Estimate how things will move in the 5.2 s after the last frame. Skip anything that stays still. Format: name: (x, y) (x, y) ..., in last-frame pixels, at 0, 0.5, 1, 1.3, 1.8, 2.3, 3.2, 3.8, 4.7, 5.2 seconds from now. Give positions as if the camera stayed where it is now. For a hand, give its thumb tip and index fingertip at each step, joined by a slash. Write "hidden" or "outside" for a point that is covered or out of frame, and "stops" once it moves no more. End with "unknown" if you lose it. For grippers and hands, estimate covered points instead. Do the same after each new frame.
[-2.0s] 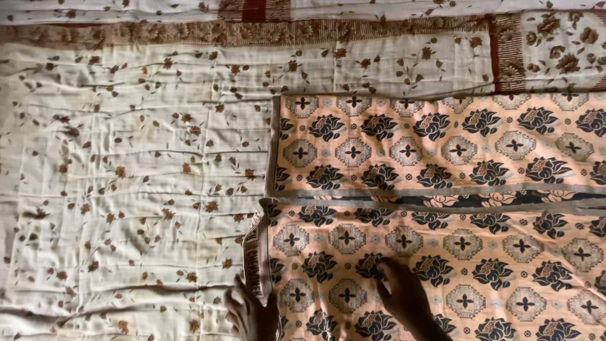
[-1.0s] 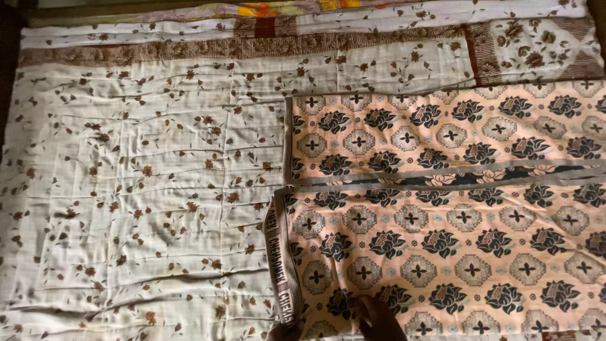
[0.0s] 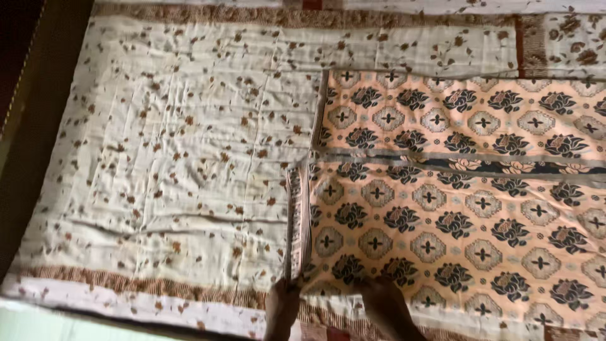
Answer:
peach blanket with black floral pattern: (469, 199) (463, 190) (466, 166) (440, 165) (423, 180) (383, 193) (351, 227) (329, 229) (281, 232) (245, 210)
left hand: (299, 282)/(297, 285) (300, 264)/(292, 267) (302, 237)/(301, 237) (294, 239)/(293, 234) (283, 232)/(277, 234) (282, 238)/(279, 236) (269, 266)/(270, 262) (247, 280)/(245, 271) (186, 260)/(187, 258) (161, 242)/(160, 242)
right hand: (367, 296)/(356, 293) (362, 285)/(350, 282) (369, 264)/(363, 260) (356, 270)/(350, 264) (339, 265)/(334, 265) (305, 213)/(297, 199) (328, 212)/(318, 212) (304, 215)/(289, 215) (252, 208)/(237, 205) (218, 189)/(203, 189)

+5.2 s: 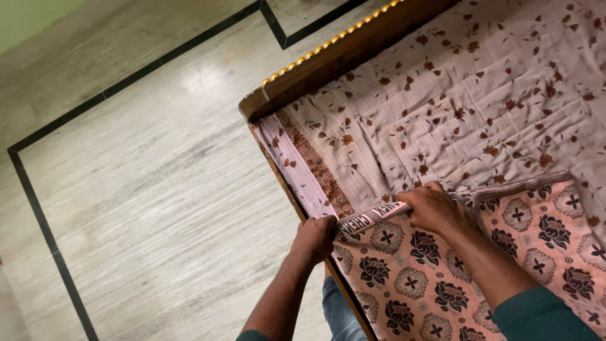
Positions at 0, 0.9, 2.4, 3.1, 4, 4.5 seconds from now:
peach blanket with black floral pattern: (488, 284) (457, 240) (428, 217) (458, 214) stops
left hand: (336, 232)/(334, 231) (322, 181)/(322, 180) (298, 154)/(299, 149) (275, 151)/(278, 146) (283, 134)/(290, 130) (334, 136)/(343, 129)
right hand: (412, 214)/(396, 204) (396, 166)/(385, 161) (359, 141)/(360, 131) (357, 129)/(352, 118) (395, 128)/(387, 118) (491, 153)/(490, 128)

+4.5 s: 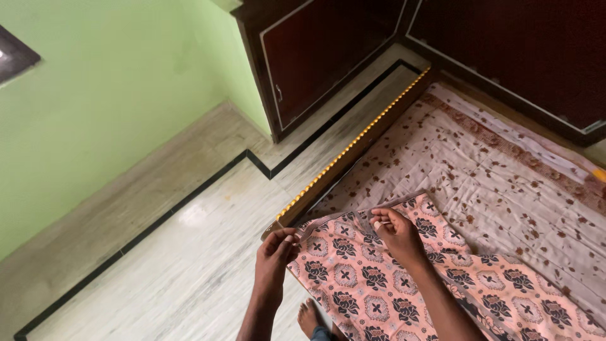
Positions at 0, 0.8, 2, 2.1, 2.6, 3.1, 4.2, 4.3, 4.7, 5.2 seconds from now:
left hand: (290, 238)/(295, 233) (287, 243)/(292, 237) (94, 149)/(107, 135) (94, 138)/(107, 124) (111, 91)/(127, 81) (158, 56)/(173, 53) (296, 12)/(306, 13) (303, 6)/(313, 8) outside outside
right hand: (377, 226)/(373, 213) (421, 224)/(415, 210) (284, 144)/(279, 138) (279, 140)/(276, 135) (271, 126)/(270, 121) (290, 112)/(290, 107) (384, 95)/(387, 92) (388, 92)/(393, 89) (400, 90)/(404, 89) (441, 78)/(450, 81)

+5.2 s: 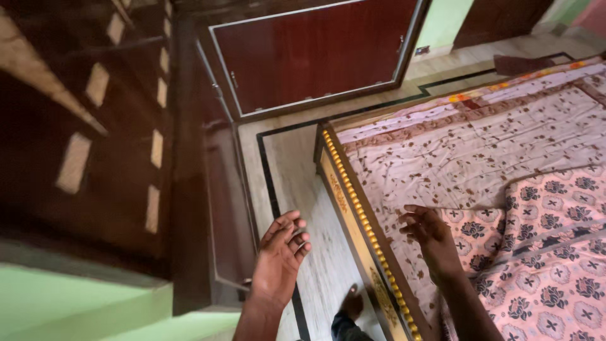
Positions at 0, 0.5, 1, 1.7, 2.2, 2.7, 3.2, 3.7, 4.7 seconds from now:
left hand: (290, 227)/(295, 215) (303, 181)/(309, 172) (304, 139)/(311, 134) (322, 110)/(329, 107) (329, 103)/(338, 102) (343, 123)/(352, 126) (381, 142)/(389, 144) (390, 174)/(396, 177) (391, 183)/(395, 186)
right hand: (410, 219)/(405, 210) (420, 206)/(419, 199) (416, 174)/(415, 170) (411, 161)/(412, 159) (401, 164)/(406, 163) (393, 204)/(399, 203) (423, 239)/(428, 239) (440, 266)/(445, 265) (415, 265)/(418, 267)

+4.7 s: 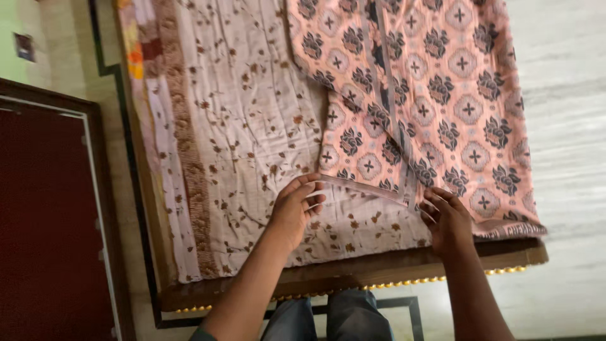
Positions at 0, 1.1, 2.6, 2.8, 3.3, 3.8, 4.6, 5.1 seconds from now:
peach blanket with black floral pattern: (417, 95) (412, 128) (399, 128) (397, 125) (395, 120) (399, 122) (381, 119) (400, 106)
left hand: (311, 186)/(317, 178) (324, 182)/(328, 175) (309, 211)/(311, 208) (305, 212)/(309, 207) (296, 214)/(299, 207) (294, 220)/(299, 210) (275, 235)/(279, 226) (275, 231)/(277, 222)
right hand: (434, 199)/(434, 192) (419, 222)/(417, 221) (397, 231)/(402, 234) (395, 228)/(401, 232) (387, 226)/(389, 226) (385, 231)/(382, 232) (357, 237)/(358, 236) (341, 234)/(334, 237)

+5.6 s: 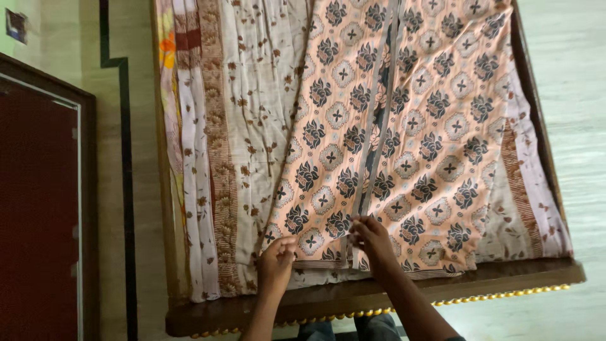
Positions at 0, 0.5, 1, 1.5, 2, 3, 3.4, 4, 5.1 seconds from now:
left hand: (294, 246)/(294, 240) (298, 243)/(303, 232) (282, 271)/(291, 254) outside/(276, 327) outside outside outside unknown
right hand: (357, 224)/(352, 221) (394, 210)/(386, 206) (445, 242)/(433, 226) (544, 340)/(516, 303) outside outside outside unknown

